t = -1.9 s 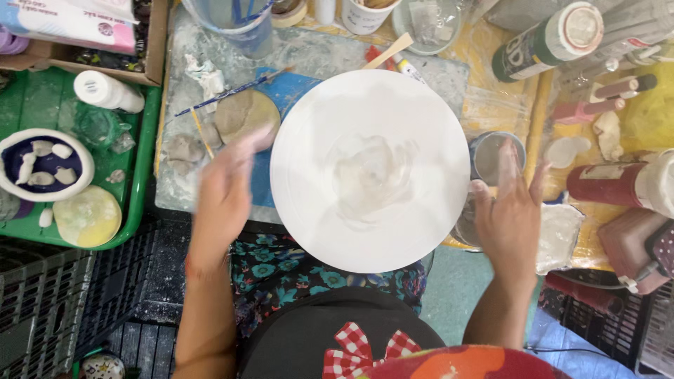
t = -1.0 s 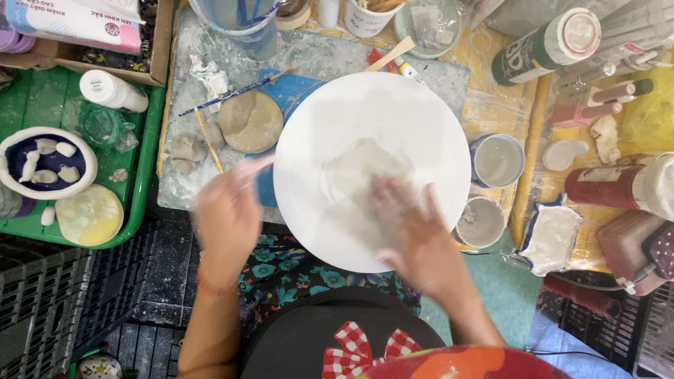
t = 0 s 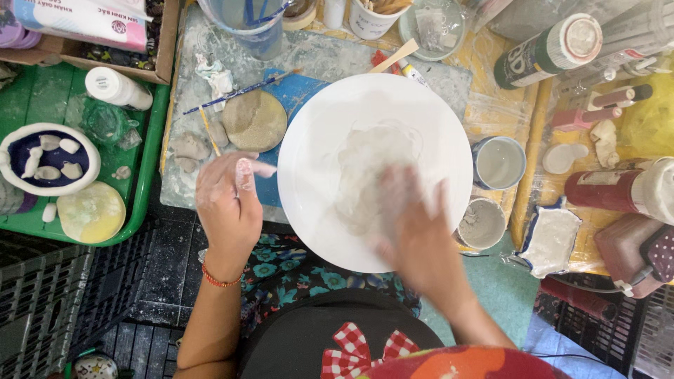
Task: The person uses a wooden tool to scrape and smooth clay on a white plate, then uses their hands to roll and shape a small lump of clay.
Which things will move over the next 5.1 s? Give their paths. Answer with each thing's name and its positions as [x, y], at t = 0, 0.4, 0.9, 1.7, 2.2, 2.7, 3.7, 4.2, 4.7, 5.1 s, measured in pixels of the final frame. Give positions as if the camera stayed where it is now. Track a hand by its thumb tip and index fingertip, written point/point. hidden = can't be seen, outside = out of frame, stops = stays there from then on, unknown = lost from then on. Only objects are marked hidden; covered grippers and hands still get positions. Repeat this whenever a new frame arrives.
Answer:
left hand: [247, 164]/[266, 166] [298, 183]/[304, 153] [273, 176]/[286, 142] [272, 169]/[288, 134] [259, 167]/[284, 147] [251, 170]/[272, 144] [258, 165]/[283, 159] [277, 163]/[279, 144] [285, 164]/[290, 141] [281, 164]/[287, 140]
right hand: [369, 243]/[382, 178] [411, 211]/[427, 161] [474, 186]/[482, 172] [346, 256]/[346, 190] [354, 231]/[357, 162] [365, 230]/[355, 169] [337, 257]/[315, 204] [354, 292]/[347, 226] [368, 275]/[372, 211] [365, 302]/[372, 229]

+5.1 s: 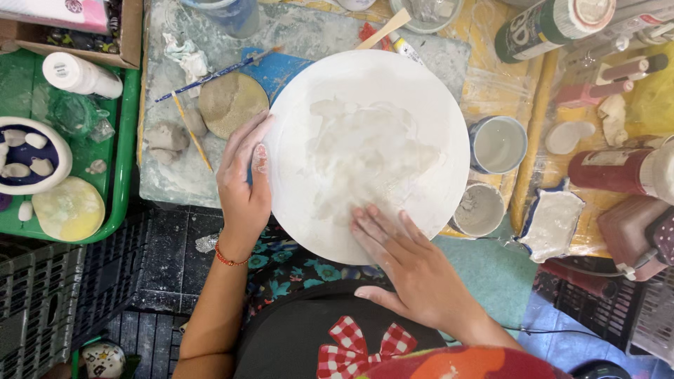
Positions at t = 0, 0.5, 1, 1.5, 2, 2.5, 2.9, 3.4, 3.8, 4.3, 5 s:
left hand: [263, 147]/[269, 121] [262, 148]/[269, 122] [254, 150]/[268, 132] [287, 152]/[289, 104] [278, 151]/[278, 103] [236, 187]/[262, 170] [287, 163]/[288, 115] [267, 176]/[274, 139] [267, 175]/[268, 136] [276, 177]/[271, 135] [283, 170]/[283, 130]
right hand: [357, 290]/[364, 215] [363, 285]/[366, 217] [483, 177]/[503, 146] [494, 182]/[506, 145] [403, 237]/[424, 185] [396, 238]/[421, 178] [345, 285]/[349, 214] [330, 190]/[346, 112] [350, 180]/[366, 106] [362, 182]/[388, 110] [364, 288]/[362, 218]

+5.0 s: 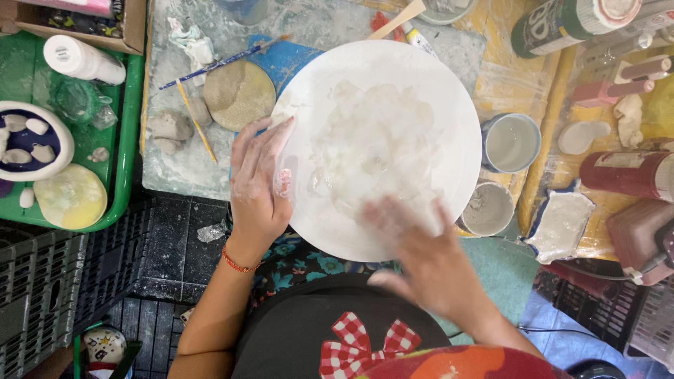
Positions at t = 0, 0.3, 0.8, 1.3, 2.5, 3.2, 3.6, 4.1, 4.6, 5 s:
small lump of grey clay: [200, 111] [200, 111] hidden hidden [370, 185] [396, 187] [389, 189] [379, 193] [379, 183] [376, 181]
left hand: [288, 165]/[288, 124] [287, 165]/[284, 123] [232, 140]/[207, 110] [191, 128]/[161, 92] [365, 200]/[372, 161] [360, 194]/[367, 163] [363, 197]/[367, 167] [362, 199]/[368, 167] [357, 195]/[367, 163] [354, 194]/[364, 162]
right hand: [369, 285]/[368, 214] [386, 279]/[389, 208] [370, 267]/[349, 218] [406, 225]/[393, 207] [411, 201]/[424, 186] [391, 194]/[399, 179] [380, 219]/[374, 184] [380, 209]/[380, 171] [368, 194]/[382, 183] [367, 185]/[374, 176]

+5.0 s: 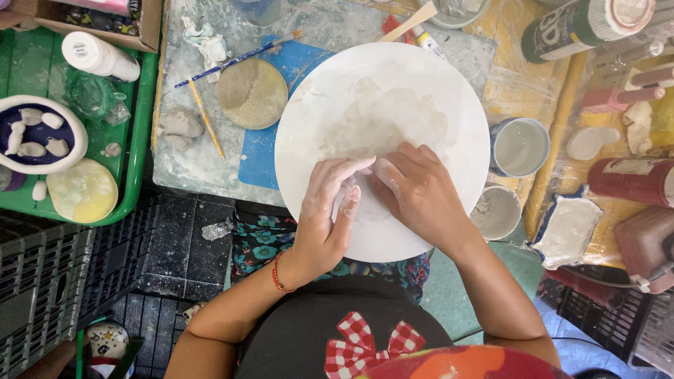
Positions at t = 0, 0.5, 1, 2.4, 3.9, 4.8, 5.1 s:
small lump of grey clay: [379, 179] [449, 175] hidden [385, 167] [427, 159] [558, 79] [558, 56]
left hand: [357, 190]/[367, 158] [357, 194]/[360, 155] [355, 194]/[356, 158] [339, 202]/[348, 170] [411, 154]/[454, 116] [613, 56]/outside [615, 9]/[620, 80]
right hand: [370, 183]/[378, 173] [450, 180]/[468, 167] [377, 180]/[376, 172] [385, 171]/[389, 167] [448, 171]/[419, 134] [596, 65]/[565, 9] [513, 97]/[512, 29]

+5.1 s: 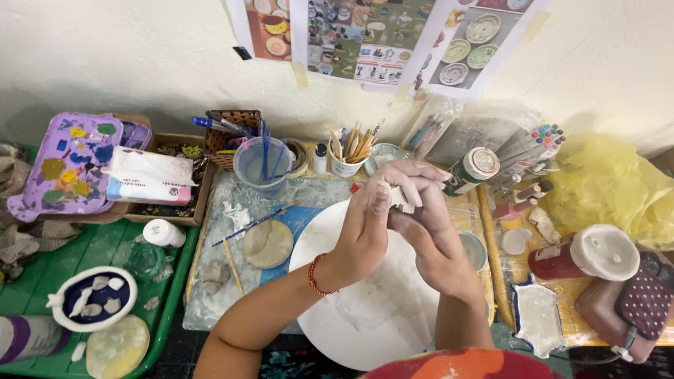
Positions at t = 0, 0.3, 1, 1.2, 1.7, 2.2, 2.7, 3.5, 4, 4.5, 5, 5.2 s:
small lump of grey clay: [400, 200] [398, 206] [427, 215] [429, 231] [462, 236] [470, 244] [455, 252] [432, 258] [399, 252] [402, 268] [403, 279] [408, 327]
left hand: [385, 186]/[416, 204] [372, 169]/[396, 204] [412, 210]/[441, 190] [432, 218]/[446, 197] [430, 245]/[461, 199] [436, 250]/[468, 208] [462, 271]/[486, 237] [427, 246]/[450, 199] [406, 229]/[407, 222] [408, 230]/[402, 218] stops
right hand: [400, 219]/[391, 193] [392, 212]/[401, 193] [437, 213]/[425, 212] [441, 212]/[431, 214] [437, 234]/[458, 220] [467, 238]/[458, 233] [498, 280]/[447, 235] [442, 265]/[435, 256] [407, 260]/[401, 243] [409, 274]/[403, 260] [412, 287]/[404, 272] [417, 336]/[407, 315]

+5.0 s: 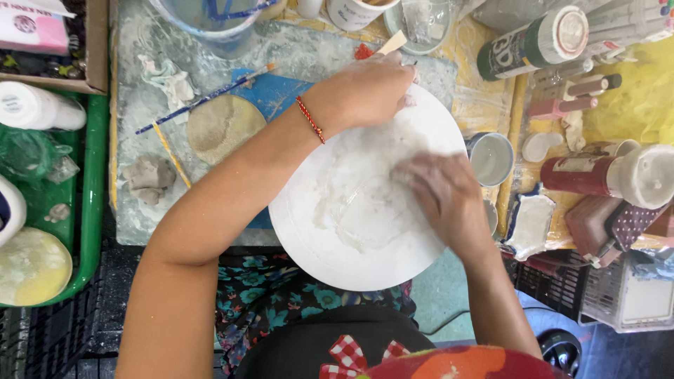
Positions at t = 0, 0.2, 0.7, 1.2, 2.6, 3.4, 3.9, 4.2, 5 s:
small lump of grey clay: [401, 175] [396, 227] [390, 145] [409, 208] [350, 245] [370, 249] [397, 238] [382, 243] [540, 236]
left hand: [410, 104]/[402, 85] [409, 104]/[399, 88] [409, 103]/[397, 92] [410, 105]/[393, 93] [403, 105]/[386, 89] [404, 101]/[399, 78] [401, 100]/[390, 80] [411, 103]/[410, 83] [564, 279]/[614, 241]
right hand: [410, 184]/[405, 167] [403, 235]/[399, 216] [399, 152]/[397, 135] [408, 214]/[407, 194] [368, 259]/[352, 241] [386, 258]/[375, 245] [393, 243]/[392, 232] [386, 246]/[385, 233] [548, 235]/[502, 215]

